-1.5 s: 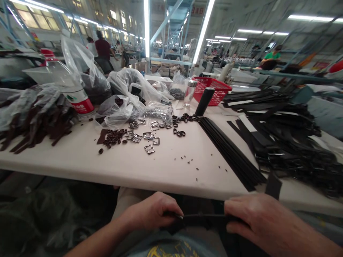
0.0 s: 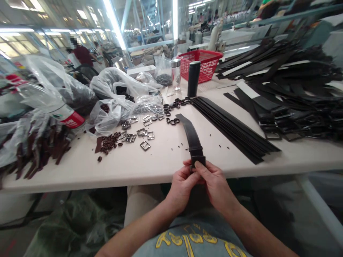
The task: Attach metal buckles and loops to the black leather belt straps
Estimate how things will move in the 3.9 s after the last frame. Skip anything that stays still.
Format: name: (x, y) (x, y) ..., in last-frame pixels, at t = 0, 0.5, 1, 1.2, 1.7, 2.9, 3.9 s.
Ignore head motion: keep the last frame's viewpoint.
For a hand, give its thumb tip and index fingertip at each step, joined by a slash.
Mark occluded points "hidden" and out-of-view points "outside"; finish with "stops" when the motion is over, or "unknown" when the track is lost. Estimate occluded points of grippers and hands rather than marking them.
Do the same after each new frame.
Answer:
black leather belt strap with buckle: (193, 140) (203, 132) (201, 133) (201, 133) (197, 136) (196, 135) (196, 139)
small black belt loop: (173, 122) (173, 122) (174, 121) (173, 122) (191, 144) (197, 153) (202, 149)
left hand: (201, 172)/(202, 171) (176, 154)/(177, 153) (173, 126)/(174, 124) (176, 125)/(175, 126) (191, 144)/(188, 148) (197, 157)/(203, 153) (190, 140)/(193, 140)
right hand: (196, 161)/(188, 162) (203, 147)/(200, 149) (202, 148)/(199, 151) (202, 148)/(198, 151) (196, 150)/(194, 155) (195, 159)/(193, 157) (203, 153)/(198, 159)

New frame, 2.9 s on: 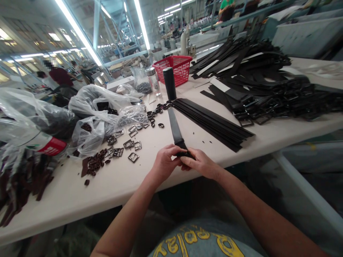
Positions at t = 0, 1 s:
left hand: (182, 158)/(187, 153) (172, 143)/(176, 143)
right hand: (180, 160)/(180, 159) (185, 153)/(184, 160)

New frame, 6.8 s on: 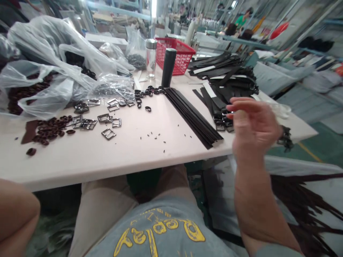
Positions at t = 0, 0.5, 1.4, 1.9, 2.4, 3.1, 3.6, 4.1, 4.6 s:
black leather belt strap: hidden hidden (145, 157) (135, 181) (126, 184) (134, 186) (171, 148) (172, 145) (171, 145)
small black belt loop: (148, 109) (148, 109) (148, 109) (148, 109) (148, 109) (148, 109) (148, 109) (150, 110) (145, 124)
right hand: (240, 116)/(235, 108) (192, 110)/(195, 111) (178, 166)/(179, 169) (147, 184)/(144, 170) (128, 189)/(128, 179) (135, 186)/(137, 188) (170, 149)/(171, 151) (172, 146)/(172, 151) (172, 146)/(172, 149)

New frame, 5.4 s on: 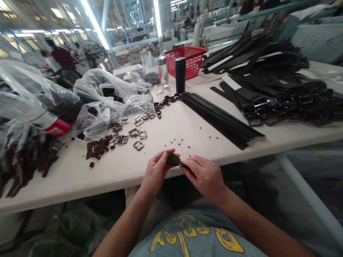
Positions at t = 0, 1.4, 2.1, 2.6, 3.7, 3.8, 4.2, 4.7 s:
black leather belt strap: (179, 163) (175, 175) (181, 187) (176, 178) (187, 175) stops
left hand: (167, 152)/(173, 151) (168, 161)/(171, 163) (174, 172)/(172, 168) (158, 163)/(163, 162) (135, 139)/(136, 141) (135, 140)/(137, 141) (136, 137)/(135, 139) (142, 141)/(139, 144)
right hand: (185, 165)/(183, 167) (186, 183)/(188, 192) (182, 188)/(179, 175) (179, 180)/(176, 174) (187, 179)/(186, 171) stops

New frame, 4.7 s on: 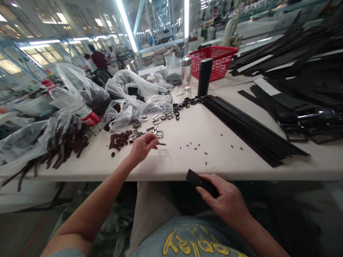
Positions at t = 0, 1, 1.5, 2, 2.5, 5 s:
black leather belt strap: (203, 183) (190, 176) (196, 174) (193, 177) (190, 179) (201, 194)
metal belt buckle: (160, 143) (181, 171) (190, 172) (191, 177) (194, 185) hidden
left hand: (158, 141)/(156, 143) (176, 164)/(176, 168) (186, 169)/(182, 171) (184, 173)/(183, 174) (189, 178)/(179, 157) (193, 201)/(194, 199)
right hand: (201, 186)/(199, 178) (186, 180)/(187, 172) (193, 177)/(193, 171) (198, 187)/(194, 189) (195, 187)/(197, 195) (220, 179)/(209, 187)

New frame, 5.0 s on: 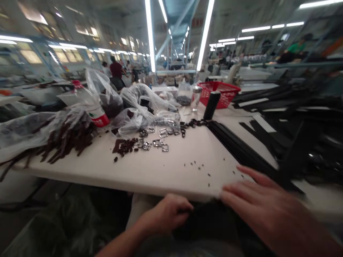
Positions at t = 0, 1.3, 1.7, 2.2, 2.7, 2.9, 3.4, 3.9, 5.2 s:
black leather belt strap: (206, 216) (207, 166) (211, 160) (216, 157) (221, 154) (221, 154) (220, 153) (218, 153) (203, 163)
small black belt loop: hidden (207, 171) (211, 160) (217, 157) (221, 154) (222, 155) (221, 154) (217, 154) (204, 166)
small black belt loop: (183, 135) (183, 135) (183, 135) (183, 135) (183, 135) (183, 135) (185, 132) (192, 144) (203, 177)
metal belt buckle: hidden (206, 196) (214, 187) hidden hidden hidden hidden hidden hidden
left hand: (196, 224)/(196, 222) (212, 208)/(211, 209) (162, 165)/(161, 166) (112, 156)/(112, 157) (140, 139)/(140, 139) (146, 136)/(147, 137) (185, 137)/(185, 137) (193, 142)/(189, 146) (200, 176)/(200, 172)
right hand: (231, 202)/(218, 209) (209, 189)/(197, 192) (210, 176)/(204, 179) unknown

